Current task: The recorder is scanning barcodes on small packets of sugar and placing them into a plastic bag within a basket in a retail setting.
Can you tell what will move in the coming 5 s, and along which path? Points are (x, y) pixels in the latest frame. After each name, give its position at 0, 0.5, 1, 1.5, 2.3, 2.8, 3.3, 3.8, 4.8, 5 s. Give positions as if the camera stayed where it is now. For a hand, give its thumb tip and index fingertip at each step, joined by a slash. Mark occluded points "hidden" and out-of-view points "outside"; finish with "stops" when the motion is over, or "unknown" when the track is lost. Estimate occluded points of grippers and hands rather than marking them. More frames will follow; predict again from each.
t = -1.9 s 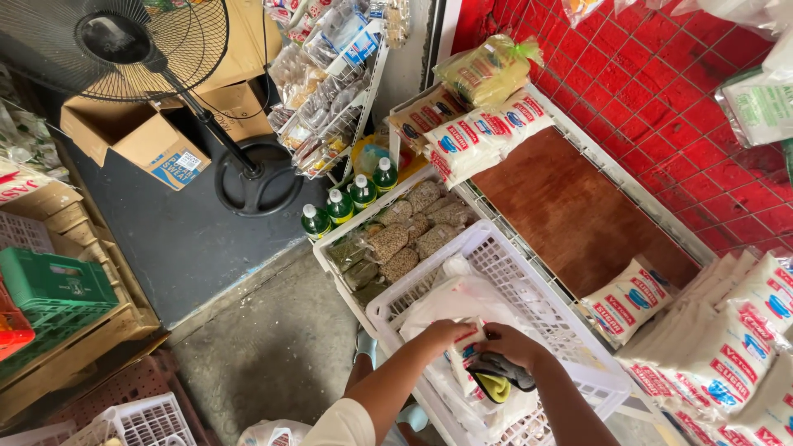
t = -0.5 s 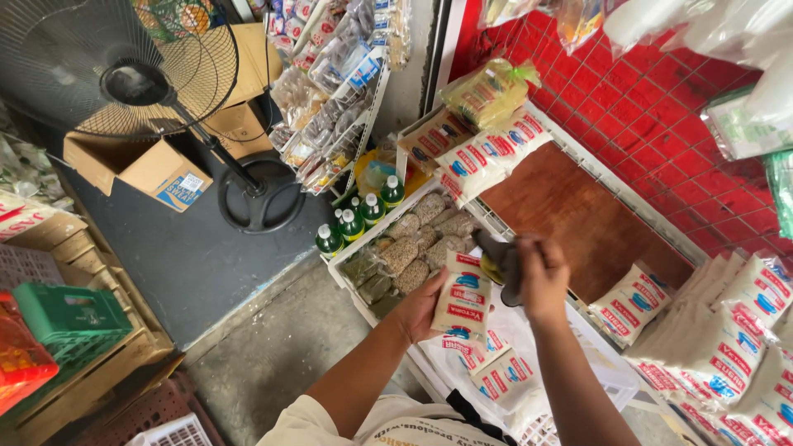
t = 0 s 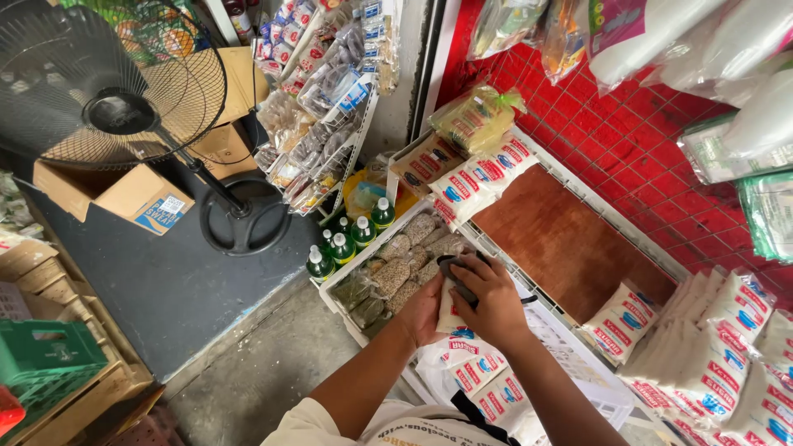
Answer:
gray and yellow cloth: (461, 282) (459, 306) (461, 316) (474, 347) (500, 343) (491, 320) (496, 279) (472, 301) (511, 359) (515, 348)
small Victoria sugar packet: (451, 305) (466, 278) (454, 269) (466, 276) (480, 317) (463, 327) (466, 308) (457, 301) (512, 302) (506, 290)
left hand: (439, 268)/(468, 267) (439, 263)/(468, 271) (444, 263)/(466, 268) (451, 263)/(470, 263) (479, 287)/(484, 284) (471, 293)/(500, 309) (460, 275)/(491, 283) (456, 276)/(483, 284) (517, 317)/(527, 263) (501, 276)/(498, 244)
right hand: (454, 293)/(451, 267) (450, 323)/(446, 301) (453, 336)/(451, 320) (487, 306)/(473, 304) (484, 326)/(488, 327) (474, 323)/(481, 320) (483, 294)/(496, 266) (458, 315)/(463, 293) (529, 305)/(516, 310) (523, 299)/(500, 311)

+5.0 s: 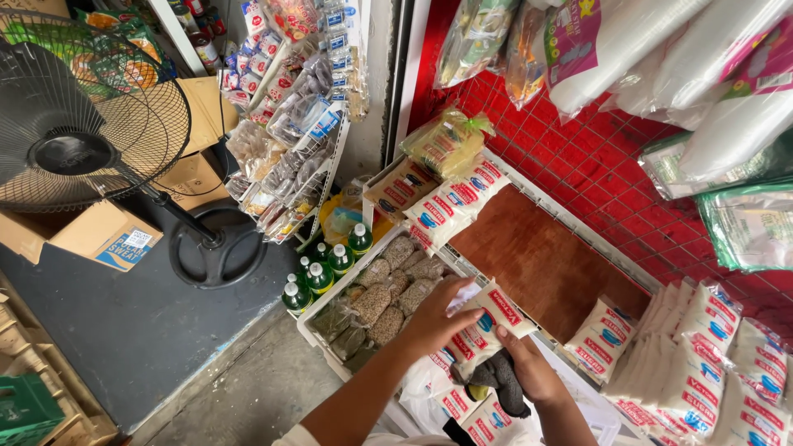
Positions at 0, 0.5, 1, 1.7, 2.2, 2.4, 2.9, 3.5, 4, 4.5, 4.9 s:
gray and yellow cloth: (498, 379) (487, 316) (471, 239) (475, 238) (476, 241) (473, 240) (481, 274) (483, 415) (512, 434) (513, 429) (511, 422)
small Victoria sugar packet: (486, 327) (459, 279) (438, 212) (438, 213) (437, 214) (437, 213) (440, 201) stops
small Victoria sugar packet: hidden hidden hidden hidden hidden hidden hidden hidden (479, 406) (457, 403) (461, 400)
white plastic bag: (461, 406) (461, 406) (461, 406) (461, 406) (461, 406) (461, 406) (461, 406) (461, 406) (461, 406) (516, 399) (520, 392)
left hand: (481, 309)/(476, 275) (444, 287)/(445, 277) (430, 211)/(413, 201) (416, 220)/(408, 208) (418, 216)/(412, 201) (413, 217)/(411, 202) (406, 232)/(390, 215) (469, 369)/(472, 363) (472, 418)/(462, 400) (440, 432)/(442, 417) (445, 428)/(444, 410)
right hand: (504, 328)/(482, 340) (489, 274)/(472, 284) (466, 198)/(457, 204) (467, 199)/(467, 196) (471, 205)/(466, 208) (471, 206)/(465, 210) (491, 239)/(481, 240) (465, 382)/(466, 387) (476, 431)/(471, 415) (479, 433)/(467, 404) (476, 425)/(457, 396)

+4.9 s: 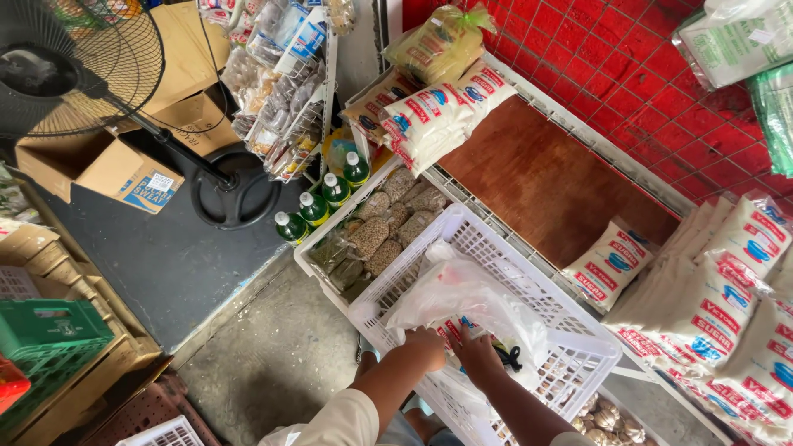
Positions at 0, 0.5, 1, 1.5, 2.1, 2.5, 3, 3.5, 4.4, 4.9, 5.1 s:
gray and yellow cloth: (504, 356) (490, 341) (478, 331) (491, 335) (464, 363) (494, 370) (583, 343) (516, 293) (484, 341) (477, 383) (496, 388)
small Victoria sugar packet: (454, 334) hidden hidden hidden (463, 317) (482, 316) (496, 326) (487, 332) (506, 291) (514, 312) (519, 320)
white plastic bag: (465, 312) (469, 309) (469, 306) (476, 292) (507, 331) stops
left hand: (433, 359)/(436, 343) (433, 356)/(433, 344) (423, 363)/(421, 344) (443, 337)/(437, 327) (461, 295)/(465, 290) (482, 315)/(491, 315) (492, 283)/(514, 314) (488, 258)/(527, 301) (505, 278)/(516, 279) (510, 304)/(523, 299) (509, 305)/(520, 313)
right hand: (469, 358)/(450, 331) (459, 344)/(445, 322) (458, 343)/(443, 320) (452, 342)/(443, 327) (464, 325)/(470, 315) (511, 324)/(506, 317) (646, 372)/(631, 356) (498, 311)/(519, 291) (466, 364)/(473, 346) (520, 365)/(496, 349) (531, 360)/(511, 351)

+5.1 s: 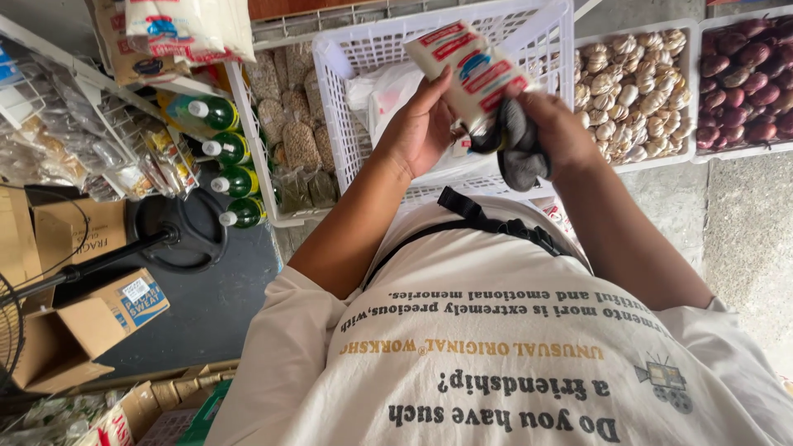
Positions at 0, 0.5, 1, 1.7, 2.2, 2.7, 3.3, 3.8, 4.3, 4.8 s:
gray and yellow cloth: (514, 142) (531, 138) (568, 50) (427, 141) (471, 164) (468, 161) (468, 153) stops
small Victoria sugar packet: (468, 72) (489, 92) (475, 96) (409, 75) (396, 80) (435, 61) outside outside outside outside
left hand: (443, 71)/(464, 64) (451, 60)/(481, 39) (432, 59)/(501, 61) (380, 58)/(446, 54) (360, 56)/(422, 42) (373, 68)/(422, 57) outside outside outside outside
right hand: (513, 91)/(491, 105) (541, 69)/(516, 78) outside/(576, 7) (409, 174)/(414, 166) (455, 164)/(457, 160) (458, 150)/(461, 143) (482, 61)/outside outside outside outside

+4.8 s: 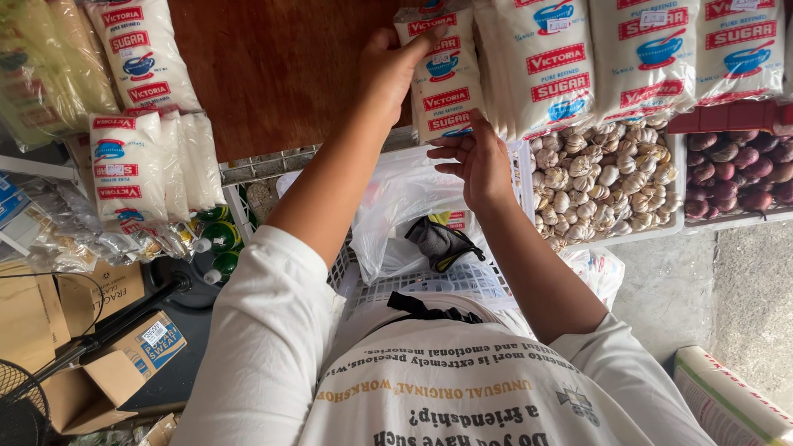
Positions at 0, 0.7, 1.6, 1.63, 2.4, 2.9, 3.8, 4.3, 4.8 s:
gray and yellow cloth: (440, 243) (440, 243) (431, 222) (431, 222) (413, 261) (407, 258) (453, 271) (466, 294) (465, 299)
small Victoria sugar packet: (444, 72) (453, 74) (449, 160) stops
small Victoria sugar packet: hidden hidden hidden hidden (385, 229) (385, 225) (408, 255) (406, 265) (380, 292)
white plastic bag: (411, 217) (411, 217) (411, 217) (411, 217) (424, 206) (424, 200) (410, 210) (410, 230) (410, 230)
left hand: (438, 34)/(424, 34) (417, 46)/(434, 41) (419, 248)/(422, 244) (414, 245)/(416, 242) (381, 236)/(379, 220) (369, 241)/(367, 223) (362, 239)/(364, 238) (379, 256)/(381, 247) (344, 295)/(377, 275)
right hand: (475, 115)/(445, 127) (480, 131)/(466, 124) (431, 261)/(417, 242) (429, 263)/(415, 243) (394, 241)/(410, 236) (388, 242)/(400, 237) (427, 252)/(422, 261) (433, 290)/(418, 270) (425, 302)/(423, 287)

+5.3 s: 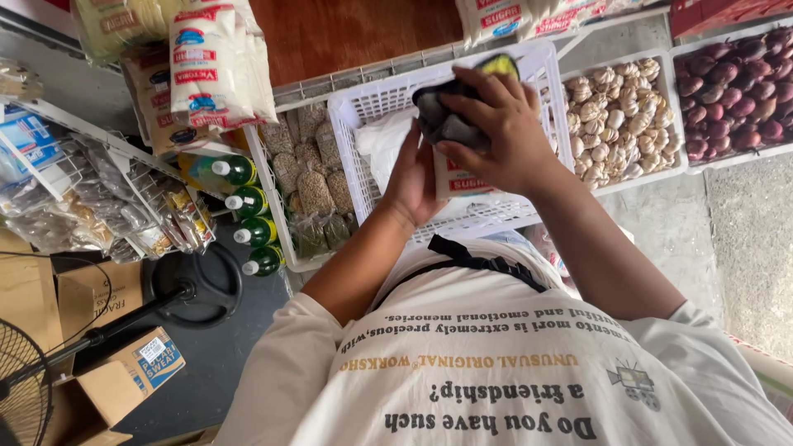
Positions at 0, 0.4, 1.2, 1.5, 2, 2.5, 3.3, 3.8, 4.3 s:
gray and yellow cloth: (456, 107) (464, 154) (533, 144) (490, 153) (450, 153) (444, 63) outside outside outside
small Victoria sugar packet: (458, 161) (455, 129) (438, 146) (440, 148) (412, 156) (434, 151) outside outside outside
left hand: (418, 120)/(459, 113) (408, 127)/(467, 118) (408, 152)/(420, 132) (419, 148)/(424, 126) (402, 151)/(351, 124) (431, 153)/(394, 111) outside outside outside
right hand: (447, 145)/(446, 100) (465, 199)/(451, 165) (551, 128)/(533, 114) (476, 155)/(455, 146) (450, 131)/(418, 130) (459, 40)/(440, 35) outside outside outside

